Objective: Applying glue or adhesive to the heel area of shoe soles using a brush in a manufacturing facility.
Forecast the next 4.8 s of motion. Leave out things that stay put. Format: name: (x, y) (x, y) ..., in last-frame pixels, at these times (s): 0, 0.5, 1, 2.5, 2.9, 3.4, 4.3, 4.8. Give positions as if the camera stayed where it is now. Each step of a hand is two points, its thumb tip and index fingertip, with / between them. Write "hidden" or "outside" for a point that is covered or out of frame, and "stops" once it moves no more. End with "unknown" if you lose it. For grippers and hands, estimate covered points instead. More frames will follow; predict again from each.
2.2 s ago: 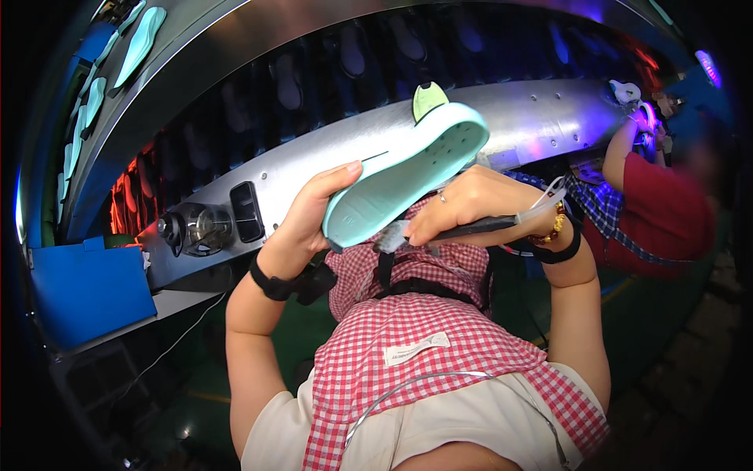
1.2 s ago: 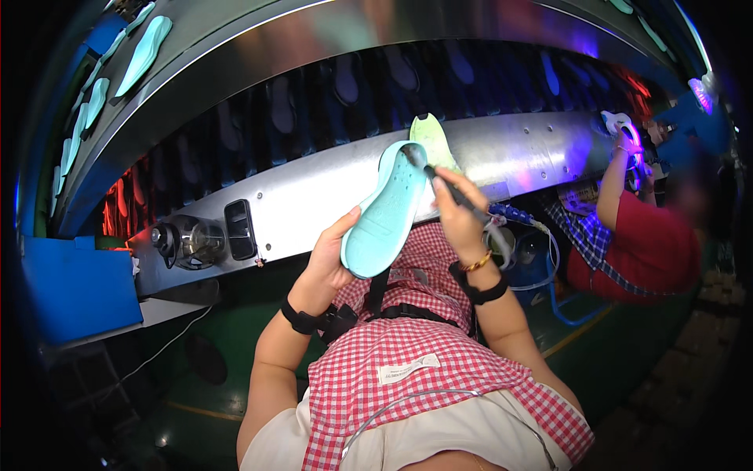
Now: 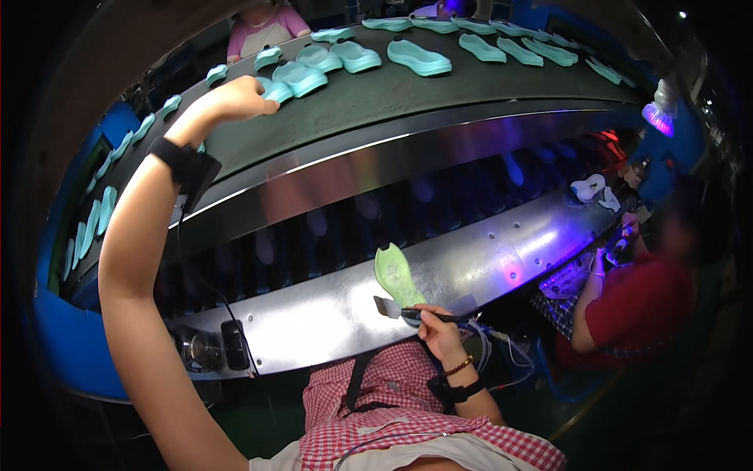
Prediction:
black-handled glue brush: (418, 313) (422, 317) (424, 316) (425, 313) (425, 314) (397, 314) (377, 329) (374, 344)
turquoise shoe sole: (273, 91) (254, 91) (254, 91) (267, 345) (267, 350) (359, 319) (335, 327) (333, 324)
turquoise shoe sole: (300, 78) (291, 77) (388, 72) stops
turquoise shoe sole: (320, 58) (323, 58) (416, 56) stops
left hand: (276, 107)/(259, 96) (323, 91)/(315, 64) (365, 73)/(357, 52) (256, 355)/(268, 344) (280, 372)/(273, 343) (316, 304)/(362, 298) (292, 314)/(335, 301) (289, 312)/(329, 296)
right hand: (425, 313)/(417, 308) (427, 318)/(420, 313) (429, 318)/(422, 312) (423, 313)/(417, 304) (421, 318)/(420, 307) (396, 317)/(391, 304) (367, 340)/(361, 330) (360, 355)/(353, 347)

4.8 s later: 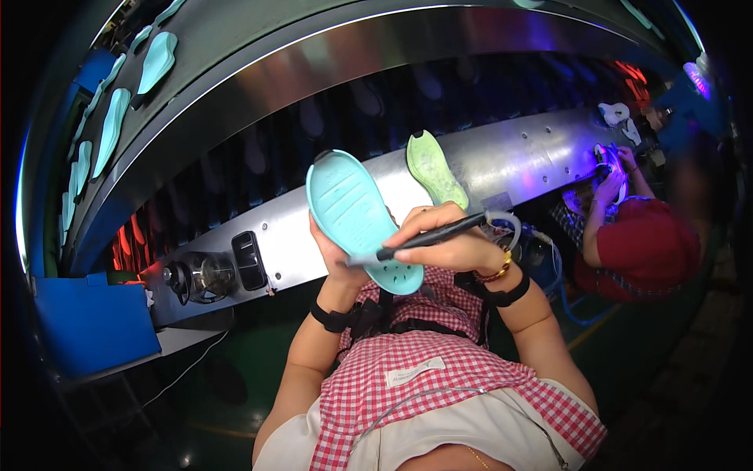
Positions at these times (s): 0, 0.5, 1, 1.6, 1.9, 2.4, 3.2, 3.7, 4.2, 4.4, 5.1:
black-handled glue brush: (421, 239) (431, 250) (431, 233) (422, 223) (433, 256) (445, 264) (445, 248) (423, 237) (423, 233) (421, 234) (434, 227)
turquoise shoe sole: (362, 221) (331, 211) (327, 205) (350, 162) (384, 179) (402, 239) (347, 238) (366, 238) (371, 235) (370, 234) (382, 224)
left hand: (308, 212)/(358, 186) (275, 217)/(325, 174) (265, 220)/(312, 168) (311, 209)/(359, 173) (328, 200)/(367, 189) (357, 231)/(383, 233) (293, 212)/(347, 192) (322, 217)/(354, 206) (329, 211)/(356, 202) (328, 210)/(359, 203) (323, 200)/(364, 187)
right hand: (405, 254)/(395, 245) (413, 268)/(404, 253) (414, 250)/(405, 236) (424, 227)/(412, 214) (418, 271)/(406, 254) (444, 280)/(430, 270) (439, 261)/(430, 242) (411, 245)/(402, 235) (410, 242)/(401, 232) (408, 241)/(399, 231) (424, 241)/(414, 228)

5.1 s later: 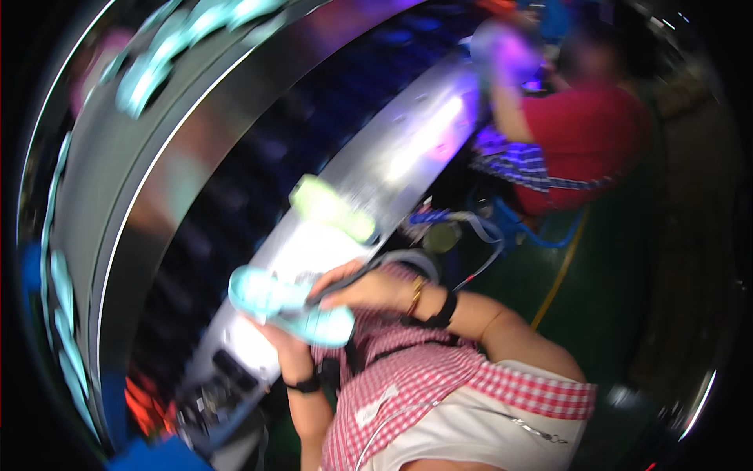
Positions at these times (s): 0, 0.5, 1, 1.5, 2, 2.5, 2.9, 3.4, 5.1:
black-handled glue brush: (329, 290) (302, 293) (305, 325) (324, 313) (323, 307) (329, 329) (335, 338) (359, 337) (361, 247)
turquoise shoe sole: (291, 306) (283, 306) (274, 318) (246, 321) (243, 319) (242, 283) (240, 280) (314, 316) (74, 256)
turquoise shoe sole: (141, 85) hidden hidden hidden hidden hidden hidden hidden (109, 135)
left hand: (240, 309)/(266, 276) (230, 330)/(252, 284) (221, 342)/(242, 290) (201, 366)/(207, 307) (190, 358)/(206, 301) (230, 333)/(246, 287) (220, 336)/(237, 288) (280, 321)/(301, 305) (145, 139)/(112, 138)
right hand: (326, 308)/(313, 300) (297, 308)/(284, 296) (305, 339)/(287, 332) (328, 327)/(310, 321) (327, 313)/(313, 308) (326, 344)/(310, 337) (339, 356)/(321, 351) (363, 343)/(346, 351) (365, 242)/(354, 240)

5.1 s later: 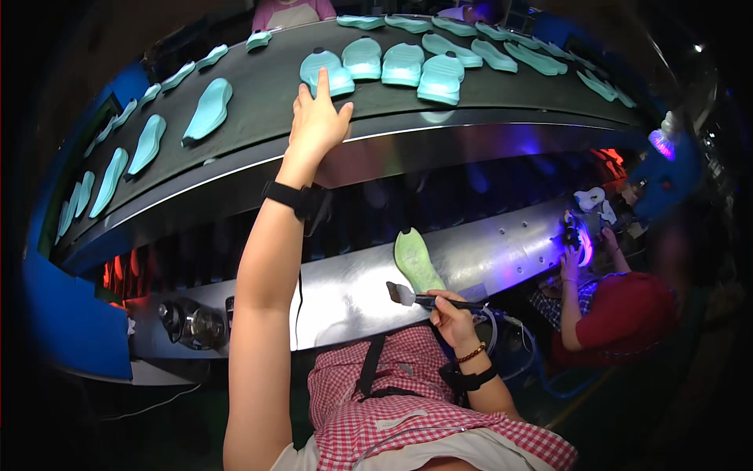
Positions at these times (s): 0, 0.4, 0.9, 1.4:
black-handled glue brush: (433, 301) (443, 299) (428, 287) (381, 328)
turquoise shoe sole: (326, 73) (285, 148) (355, 315) (348, 307)
left hand: (351, 104)/(323, 77) (228, 166)/(224, 155) (312, 302)/(362, 298) (305, 294)/(341, 279)
right hand: (439, 300)/(430, 294) (444, 303)/(440, 291) (430, 287)/(425, 277) (374, 335)/(366, 323)

